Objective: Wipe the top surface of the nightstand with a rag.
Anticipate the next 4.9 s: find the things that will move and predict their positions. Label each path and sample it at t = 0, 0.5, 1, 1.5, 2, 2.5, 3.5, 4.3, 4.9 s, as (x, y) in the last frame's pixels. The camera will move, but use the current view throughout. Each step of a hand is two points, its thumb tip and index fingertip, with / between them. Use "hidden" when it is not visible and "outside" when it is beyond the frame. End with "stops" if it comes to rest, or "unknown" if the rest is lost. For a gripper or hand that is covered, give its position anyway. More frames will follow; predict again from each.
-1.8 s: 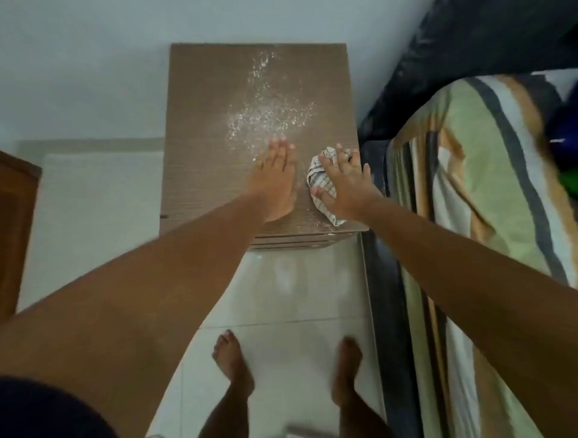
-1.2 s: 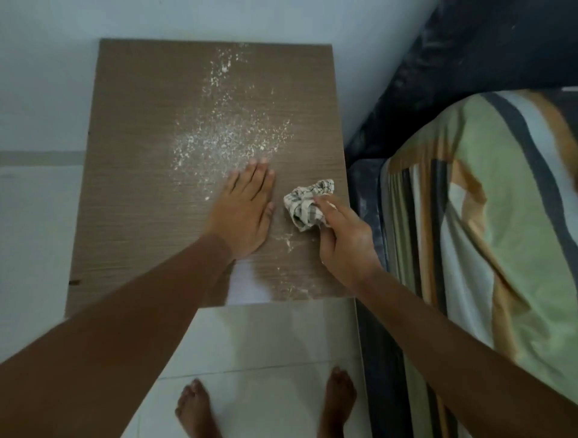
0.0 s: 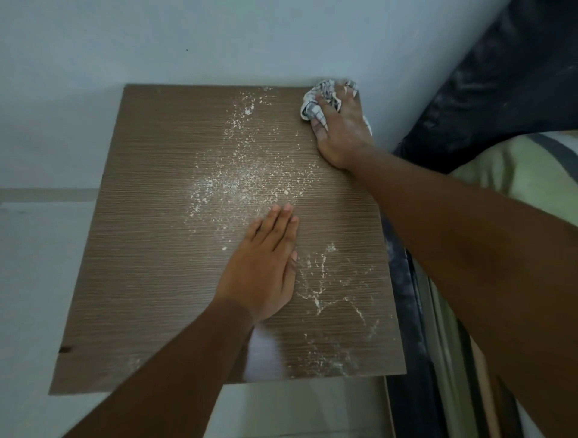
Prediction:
white checkered rag: (327, 102) (331, 186) (336, 293) (340, 367) (320, 351) (352, 97) (282, 182) (290, 335) (279, 393)
left hand: (292, 251)/(291, 217) (292, 251)/(291, 215) (294, 253)/(292, 217) (293, 256)/(292, 220) (273, 244)/(274, 207) (246, 216)/(238, 182) (243, 216)/(240, 184) (245, 221)/(240, 188) (240, 221)/(238, 190)
right hand: (313, 118)/(322, 95) (324, 212)/(325, 177) (335, 323)/(326, 283) (361, 386)/(325, 364) (329, 370)/(313, 331) (348, 114)/(360, 82) (276, 202)/(270, 172) (302, 369)/(274, 329) (295, 406)/(272, 367)

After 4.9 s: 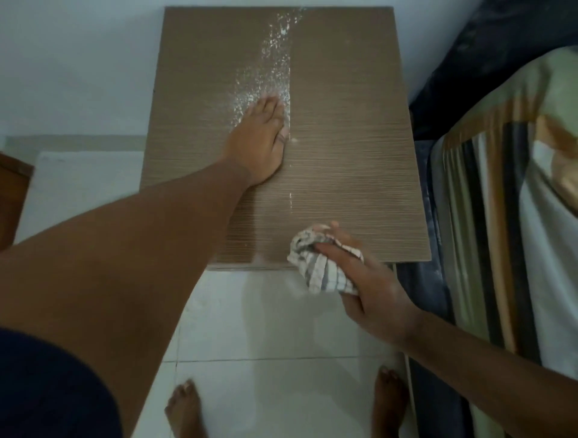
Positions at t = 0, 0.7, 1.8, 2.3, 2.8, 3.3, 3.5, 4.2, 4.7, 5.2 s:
white checkered rag: (322, 260) (346, 14) (273, 124) (282, 203) (284, 256) (279, 185) (320, 55) (263, 17) (229, 79) (227, 171)
left hand: (282, 128)/(278, 101) (241, 92)/(235, 68) (239, 93)/(234, 67) (239, 96)/(233, 71) (239, 91)/(234, 67) (222, 87)/(218, 60) (193, 92)/(187, 68) (187, 89)/(184, 66) (188, 88)/(185, 65) (185, 93)/(182, 72)
right hand: (335, 272)/(316, 237) (334, 20)/(352, 9) (284, 141)/(269, 113) (296, 222)/(274, 192) (307, 263)/(280, 245) (298, 202)/(275, 174) (328, 78)/(314, 49) (264, 41)/(265, 11) (238, 97)/(226, 72) (238, 190)/(220, 161)

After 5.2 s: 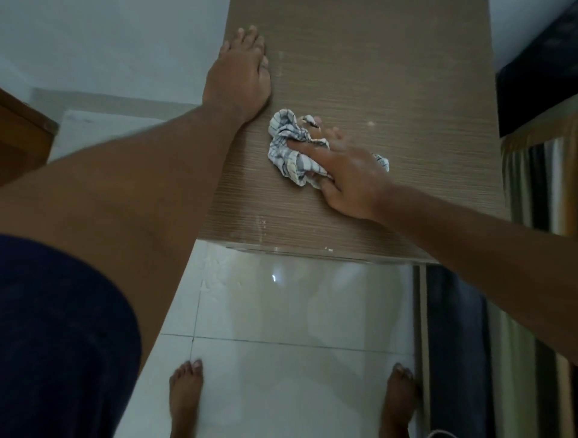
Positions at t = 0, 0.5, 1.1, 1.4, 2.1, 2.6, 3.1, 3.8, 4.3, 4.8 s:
white checkered rag: (300, 151) (290, 234) (300, 162) outside outside (242, 31) (239, 81) (223, 152) (206, 216) (216, 257)
left hand: (261, 59)/(257, 36) (259, 60)/(257, 37) (223, 44)/(223, 44) (222, 42)/(230, 46) (221, 40)/(229, 41) (218, 43)/(224, 55) (205, 88)/(214, 102) (191, 152)/(211, 158) (192, 199)/(217, 188) (193, 224)/(209, 231)
right hand: (309, 173)/(293, 139) (308, 252)/(282, 224) (322, 169)/(301, 159) outside outside (251, 45)/(237, 23) (251, 97)/(233, 76) (233, 164)/(217, 147) (217, 220)/(210, 227) (242, 266)/(214, 249)

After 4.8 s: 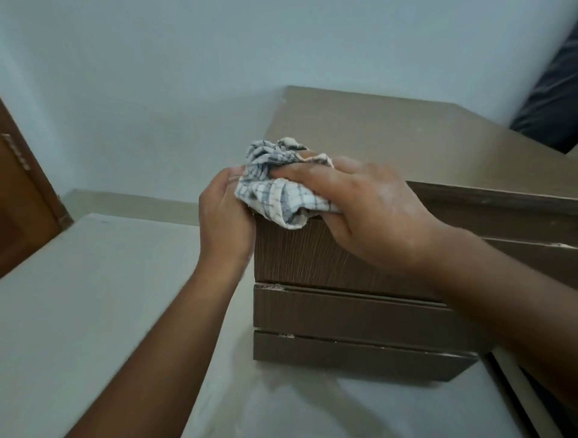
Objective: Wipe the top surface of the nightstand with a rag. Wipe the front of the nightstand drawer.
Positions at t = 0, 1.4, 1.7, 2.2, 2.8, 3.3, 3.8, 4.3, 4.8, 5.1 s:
white checkered rag: (283, 183) (328, 236) (422, 239) outside outside (300, 247) (335, 252) (461, 266) (551, 277) outside
brown wooden drawer: (397, 271) (437, 288) (421, 283) (410, 278) (427, 281) (434, 289) stops
left hand: (243, 182)/(265, 185) (273, 250)/(253, 217) (274, 247)/(261, 217) (271, 246)/(260, 217) (265, 247)/(263, 211) (287, 250)/(242, 206) (273, 257)/(254, 219) (284, 261)/(273, 223) (289, 264)/(275, 226) (270, 274)/(253, 260)
right hand: (317, 200)/(281, 172) (346, 252)/(347, 223) (437, 253)/(438, 232) outside outside (301, 272)/(312, 231) (347, 276)/(335, 250) (437, 284)/(463, 254) (508, 300)/(559, 268) (559, 312)/outside

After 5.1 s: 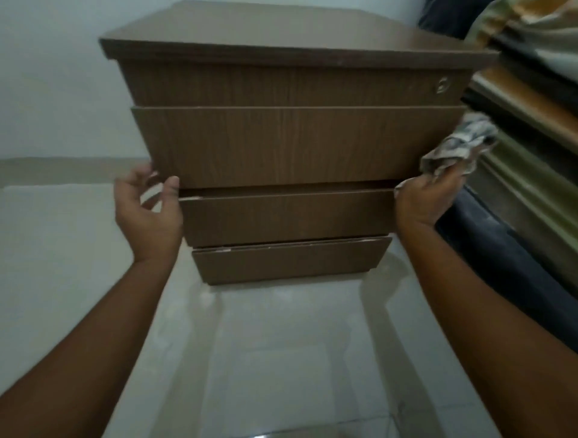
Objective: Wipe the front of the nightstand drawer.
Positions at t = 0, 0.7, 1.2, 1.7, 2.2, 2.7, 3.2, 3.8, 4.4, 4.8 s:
white checkered rag: (459, 149) (248, 168) (166, 209) (257, 206) (384, 198) (428, 195) (210, 222) (242, 218) (358, 213) (409, 221)
brown wooden drawer: (291, 218) (298, 232) (300, 234) (308, 232) (284, 233) (287, 227) (289, 222) stops
left hand: (169, 179)/(147, 167) (159, 229)/(167, 206) (171, 232)/(178, 234) (174, 224)/(158, 198) (175, 222)/(160, 199) (179, 221)/(156, 199) (175, 220)/(160, 193) (189, 238)/(169, 199) (193, 239)/(169, 199) (194, 244)/(179, 229)
right hand: (427, 175)/(467, 154) (256, 202)/(260, 163) (180, 224)/(171, 198) (271, 220)/(267, 197) (390, 219)/(390, 198) (418, 207)/(442, 187) (219, 237)/(211, 213) (255, 237)/(238, 215) (347, 242)/(352, 202) (401, 236)/(422, 221)

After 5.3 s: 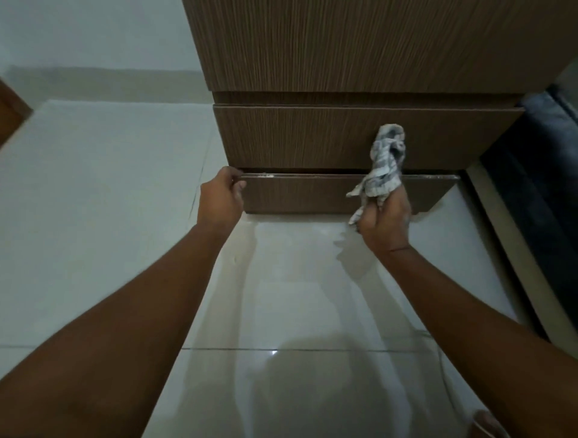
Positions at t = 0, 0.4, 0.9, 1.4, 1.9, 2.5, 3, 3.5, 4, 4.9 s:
white checkered rag: (383, 169) (271, 173) (247, 190) (298, 193) (393, 194) (487, 218) (331, 188) (258, 192) (338, 200) (425, 216)
brown wooden drawer: (339, 194) (345, 209) (344, 207) (358, 205) (341, 206) (341, 201) (335, 189) stops
left hand: (238, 181)/(239, 176) (232, 197)/(233, 179) (227, 203)/(237, 183) (238, 200)/(241, 182) (241, 200)/(240, 181) (242, 196)/(221, 173) (241, 194)/(228, 164) (245, 202)/(237, 165) (244, 205)/(233, 169) (257, 209)/(234, 169)
right hand: (371, 197)/(382, 168) (281, 202)/(275, 163) (258, 211)/(255, 182) (308, 213)/(308, 182) (396, 208)/(402, 182) (482, 234)/(500, 219) (333, 204)/(336, 175) (268, 206)/(255, 186) (346, 215)/(336, 198) (428, 228)/(428, 221)

